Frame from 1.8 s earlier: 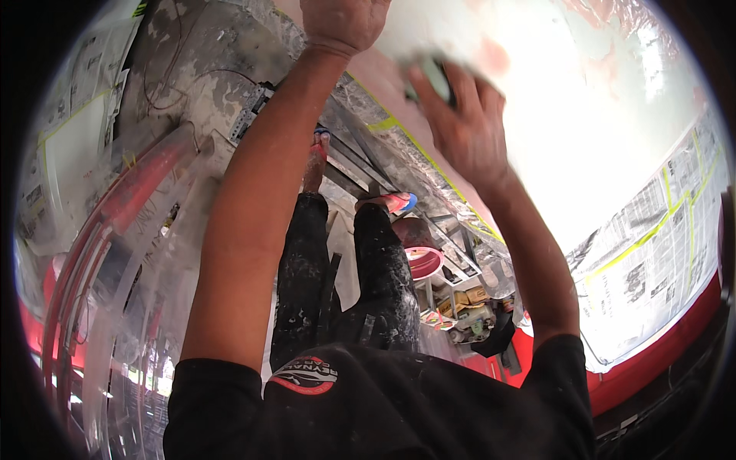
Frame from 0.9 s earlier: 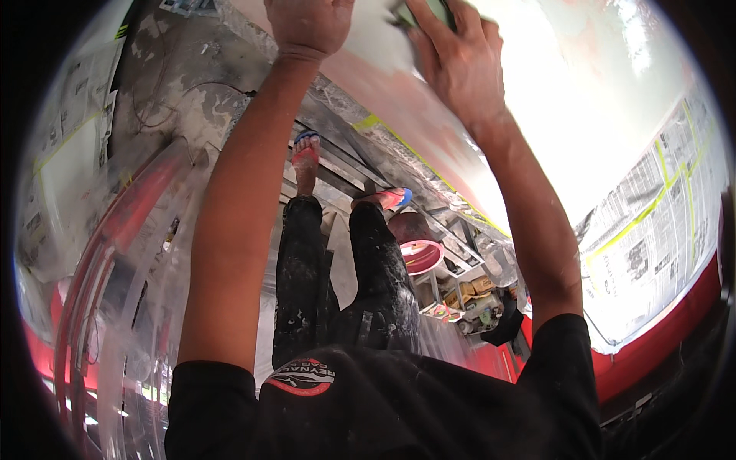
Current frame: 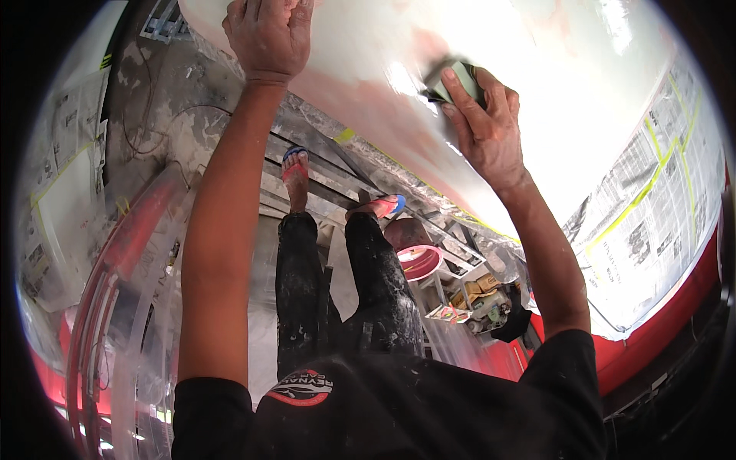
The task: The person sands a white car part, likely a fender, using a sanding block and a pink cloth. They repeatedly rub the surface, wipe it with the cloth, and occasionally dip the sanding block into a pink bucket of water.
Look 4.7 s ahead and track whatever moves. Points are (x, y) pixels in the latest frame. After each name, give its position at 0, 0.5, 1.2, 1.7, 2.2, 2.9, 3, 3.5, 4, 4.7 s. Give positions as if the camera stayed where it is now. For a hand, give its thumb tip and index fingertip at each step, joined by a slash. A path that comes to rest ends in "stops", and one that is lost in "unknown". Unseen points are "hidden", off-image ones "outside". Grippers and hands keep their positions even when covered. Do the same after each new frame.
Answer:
green sanding block: (455, 84) (439, 19) (475, 74) (429, 31) (373, 5) (376, 10) (389, 18) (422, 94) (413, 45) (527, 166)
pink cloth: hidden hidden outside outside outside outside outside (291, 3) outside (472, 73)
left hand: outside outside outside outside outside outside outside outside outside (482, 70)/(471, 34)
right hand: (442, 89)/(435, 55) (438, 51)/(427, 18) (459, 84)/(447, 52) (428, 62)/(412, 29) (385, 44)/(361, 13) (388, 44)/(361, 12) (391, 52)/(372, 17) (413, 101)/(398, 68) (406, 76)/(399, 39) (528, 173)/(544, 154)

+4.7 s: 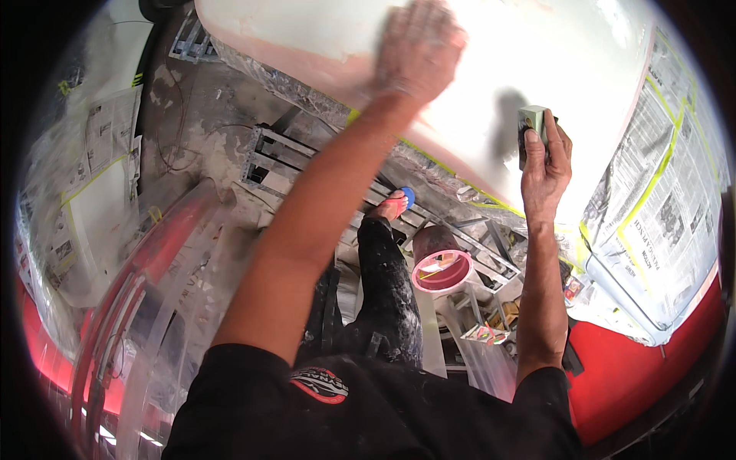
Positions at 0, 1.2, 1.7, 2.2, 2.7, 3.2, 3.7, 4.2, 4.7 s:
green sanding block: (532, 129) (448, 101) (400, 50) (421, 97) (409, 95) (431, 74) outside (415, 40) outside
pink cloth: (453, 40) (510, 86) (510, 86) (502, 77) (497, 76) (499, 76) (491, 73) stops
left hand: (467, 41)/(451, 12) (436, 129)/(421, 99) (439, 70)/(373, 29) (423, 115)/(422, 83) (408, 99)/(397, 65) (435, 87)/(428, 62) (407, 22)/outside (423, 46)/(407, 19) (403, 14)/outside
right hand: (534, 134)/(548, 115) (434, 113)/(455, 81) (440, 114)/(440, 81) (480, 81)/(507, 57) (477, 82)/(502, 59) (479, 78)/(505, 55) (475, 76)/(498, 58) stops

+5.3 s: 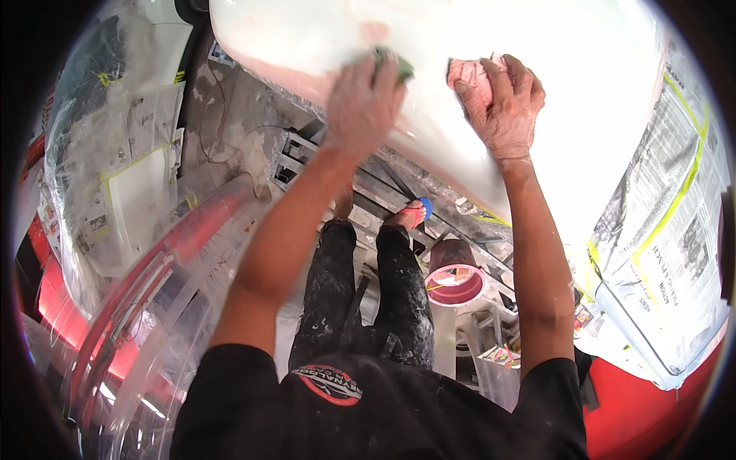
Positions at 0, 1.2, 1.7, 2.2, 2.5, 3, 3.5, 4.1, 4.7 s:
green sanding block: (393, 66) (388, 106) (282, 58) (294, 71) (301, 79) (263, 65) (224, 39) (286, 75) (294, 76)
pink cloth: (474, 79) (477, 81) (482, 80) (486, 82) (492, 87) (493, 85) (490, 88) (497, 92) (502, 89)
left hand: (394, 69)/(382, 46) (389, 113)/(361, 89) (303, 65)/(276, 59) (267, 51)/(260, 54) (307, 80)/(278, 76) (276, 68)/(258, 72) (243, 40)/(224, 39) (285, 66)/(259, 64) (307, 81)/(280, 80)
right hand: (457, 86)/(480, 63) (464, 88)/(487, 62) (471, 87)/(492, 60) (476, 86)/(496, 59) (481, 89)/(504, 63) (481, 91)/(505, 65) (481, 91)/(504, 66) (485, 92)/(512, 67) (485, 87)/(512, 64)

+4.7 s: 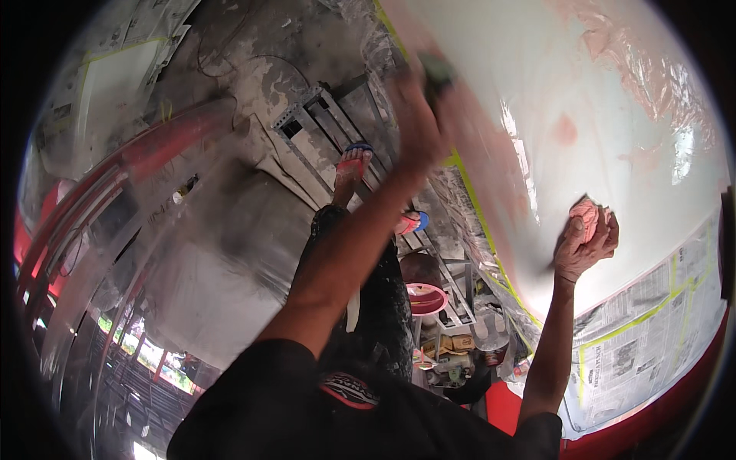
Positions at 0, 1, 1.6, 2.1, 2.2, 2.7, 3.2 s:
green sanding block: (434, 72) hidden (449, 55) (517, 198) (510, 222) (511, 175) (559, 104)
pink cloth: (585, 220) (583, 214) (579, 211) (577, 208) (578, 207) (576, 204) (574, 202)
left hand: (446, 92)/(411, 63) (433, 52)/(409, 24) (472, 99)/(453, 58) (510, 204)/(523, 183) (502, 217)/(518, 201) (497, 181)/(517, 168) (541, 143)/(563, 122)
right hand: (578, 213)/(601, 202) (575, 212)/(599, 202) (567, 207)/(593, 198) (563, 205)/(590, 197) (564, 206)/(590, 198) (566, 204)/(593, 197) (560, 201)/(588, 195)

